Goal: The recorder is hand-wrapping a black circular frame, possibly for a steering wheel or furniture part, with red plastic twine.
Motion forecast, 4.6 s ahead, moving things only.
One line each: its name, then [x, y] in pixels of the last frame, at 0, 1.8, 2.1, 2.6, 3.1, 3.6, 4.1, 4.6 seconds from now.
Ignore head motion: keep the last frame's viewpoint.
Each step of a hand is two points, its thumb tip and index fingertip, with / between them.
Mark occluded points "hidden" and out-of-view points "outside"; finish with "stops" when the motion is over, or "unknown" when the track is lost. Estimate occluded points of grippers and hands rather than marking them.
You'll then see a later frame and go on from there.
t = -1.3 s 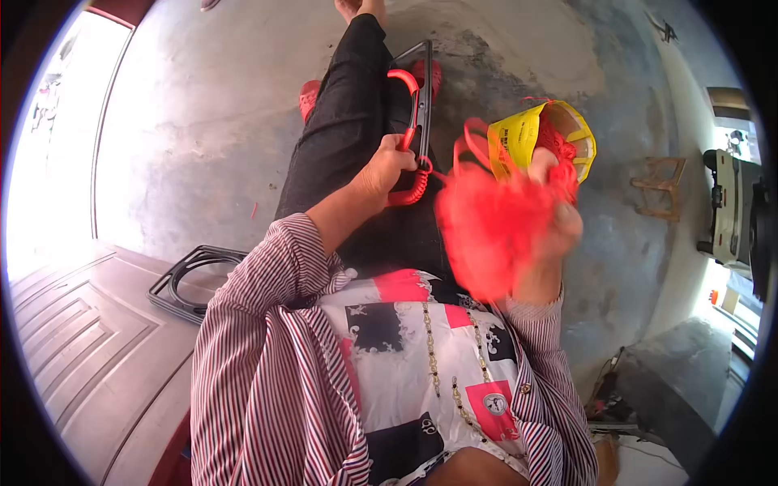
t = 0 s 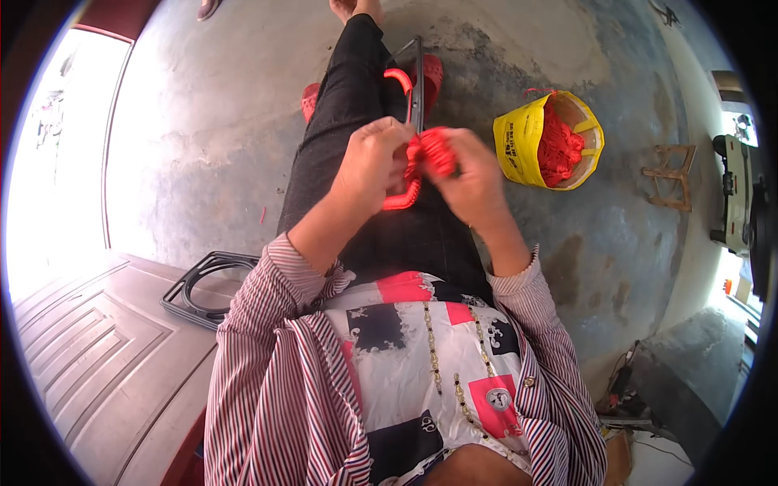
red plastic twine bundle: [430, 154] [456, 159] [616, 228] [463, 204] [478, 174] [422, 161] [527, 167] [599, 233]
left hand: [413, 127]/[398, 142] [399, 152]/[404, 124] [412, 164]/[419, 142] [414, 167]/[418, 141] [391, 112]/[399, 114] [382, 147]/[379, 146] [405, 139]/[406, 150] [408, 159]/[410, 164]
right hand: [425, 159]/[435, 138] [473, 166]/[478, 147] [639, 227]/[635, 193] [446, 199]/[448, 199] [483, 184]/[472, 163] [412, 169]/[412, 143] [566, 162]/[533, 149] [616, 212]/[603, 216]

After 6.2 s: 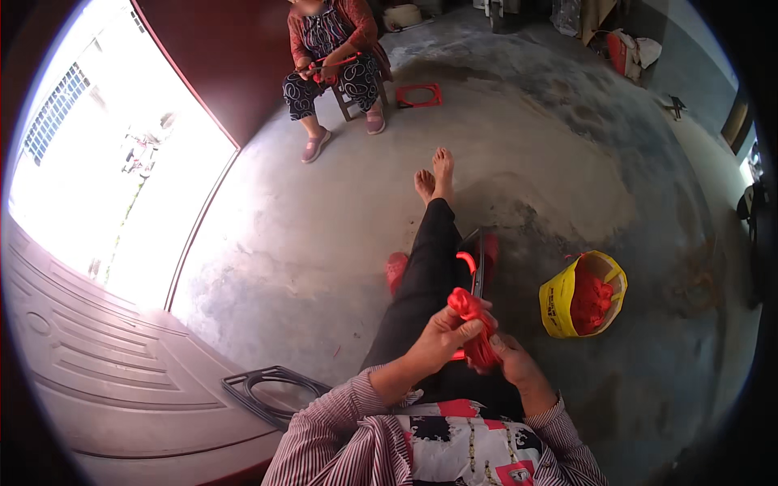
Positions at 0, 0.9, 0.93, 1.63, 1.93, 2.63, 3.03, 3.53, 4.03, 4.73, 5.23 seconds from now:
red plastic twine bundle: [473, 328] [532, 309] [532, 326] [548, 369] [484, 332] [469, 317] [503, 314] [608, 361] [490, 319] [491, 315] [513, 397]
black frame partly wrapped in red: [474, 277] [480, 289] [480, 290] [476, 286] [478, 297] [477, 292] [478, 294] [482, 299] [481, 279] [478, 294] [482, 297]
left hand: [480, 322]/[488, 305] [476, 322]/[482, 308] [475, 322]/[481, 308] [481, 320]/[480, 312] [464, 317]/[465, 320] [458, 298]/[466, 302] [457, 306]/[462, 311] [477, 326]/[484, 329] [490, 331]/[498, 313] [467, 319]/[469, 301] [475, 329]/[479, 310]
right hand: [488, 338]/[471, 337] [549, 306]/[549, 292] [559, 312]/[553, 297] [557, 369]/[555, 350] [486, 336]/[480, 325] [485, 328]/[486, 313] [513, 318]/[517, 299] [625, 339]/[605, 324] [511, 335]/[487, 339] [502, 321]/[507, 313] [526, 412]/[528, 378]

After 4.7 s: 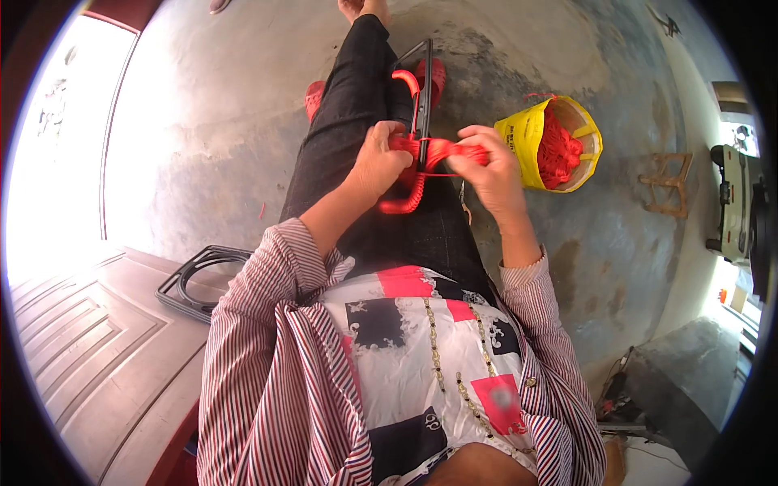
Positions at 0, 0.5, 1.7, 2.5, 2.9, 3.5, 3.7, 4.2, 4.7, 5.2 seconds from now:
red plastic twine bundle: [438, 152] [481, 285] [457, 152] [608, 237] [414, 148] [466, 161] [584, 220] [478, 197] [514, 211] [419, 180]
left hand: [405, 156]/[406, 134] [416, 170]/[420, 145] [398, 136]/[408, 141] [411, 160]/[412, 160] [413, 151]/[422, 125] [399, 152]/[400, 131] [413, 171]/[422, 153] [418, 172]/[424, 154] [428, 152]/[430, 143] [396, 146]/[394, 148]
right hand: [453, 162]/[460, 151] [502, 315]/[502, 257] [475, 156]/[482, 140] [630, 229]/[614, 214] [473, 179]/[450, 181] [488, 170]/[492, 153] [609, 209]/[605, 182] [455, 181]/[454, 195] [502, 212]/[491, 195] [426, 178]/[431, 150]

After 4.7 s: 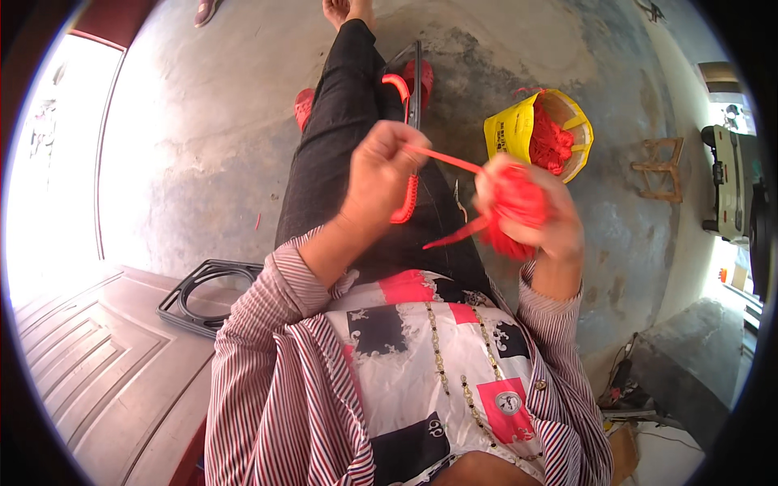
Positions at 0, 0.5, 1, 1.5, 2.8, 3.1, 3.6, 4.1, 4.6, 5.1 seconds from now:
red plastic twine bundle: [513, 209] [416, 182] [623, 223] [519, 211] [548, 296] [627, 336] [431, 192] [457, 148] [615, 253] [449, 194]
black frame partly wrapped in red: [412, 117] [412, 117] [415, 131] [415, 128] [417, 133] [415, 119] [407, 133] [410, 125] [412, 132] [415, 131]
left hand: [423, 154]/[424, 144] [390, 149]/[388, 151] [410, 158]/[413, 157] [444, 193]/[433, 175] [412, 169]/[416, 150] [423, 170]/[429, 140] [391, 163]/[394, 166] [400, 138]/[397, 142] [409, 167]/[410, 150] [457, 201]/[464, 172]
right hand: [502, 210]/[489, 193] [422, 180]/[426, 152] [644, 204]/[619, 179] [541, 189]/[510, 185] [575, 313]/[551, 242] [674, 289]/[670, 255] [417, 184]/[414, 169] [481, 157]/[483, 129] [660, 254]/[638, 225] [475, 200]/[439, 182]

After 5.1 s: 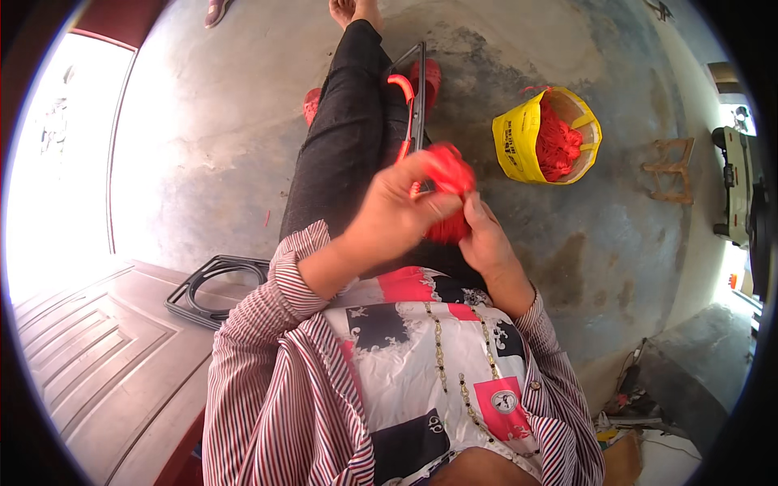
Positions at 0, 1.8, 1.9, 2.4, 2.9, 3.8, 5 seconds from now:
red plastic twine bundle: [449, 191] [500, 205] [514, 203] [428, 179] [523, 131] [457, 195] [598, 201]
left hand: [456, 197]/[462, 168] [408, 167]/[414, 136] [403, 165]/[408, 127] [397, 158]/[399, 167] [409, 137]/[414, 143] [457, 196]/[463, 183] [413, 171]/[424, 152]
right hand: [475, 197]/[441, 180] [494, 193]/[494, 191] [518, 188]/[514, 186] [422, 184]/[415, 169] [546, 132]/[531, 115] [472, 197]/[421, 204] [623, 187]/[614, 163]

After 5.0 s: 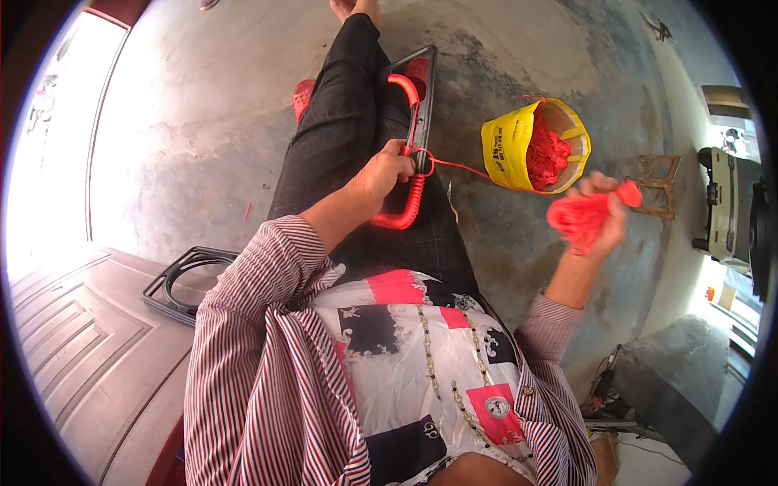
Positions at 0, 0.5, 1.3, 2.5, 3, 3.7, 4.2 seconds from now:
red plastic twine bundle: [590, 214] [455, 224] [413, 175] [518, 202] [357, 165] [501, 138] [617, 336]
left hand: [408, 172]/[419, 154] [410, 170]/[418, 152] [385, 158]/[388, 158] [446, 187]/[436, 154] [372, 172]/[385, 164] [407, 167]/[414, 158] [413, 169]/[417, 154]
right hand: [614, 202]/[607, 179] [441, 211]/[447, 208] [406, 182]/[402, 166] [542, 196]/[518, 180] [437, 169]/[433, 158] [558, 177]/[559, 135] [660, 334]/[667, 323]

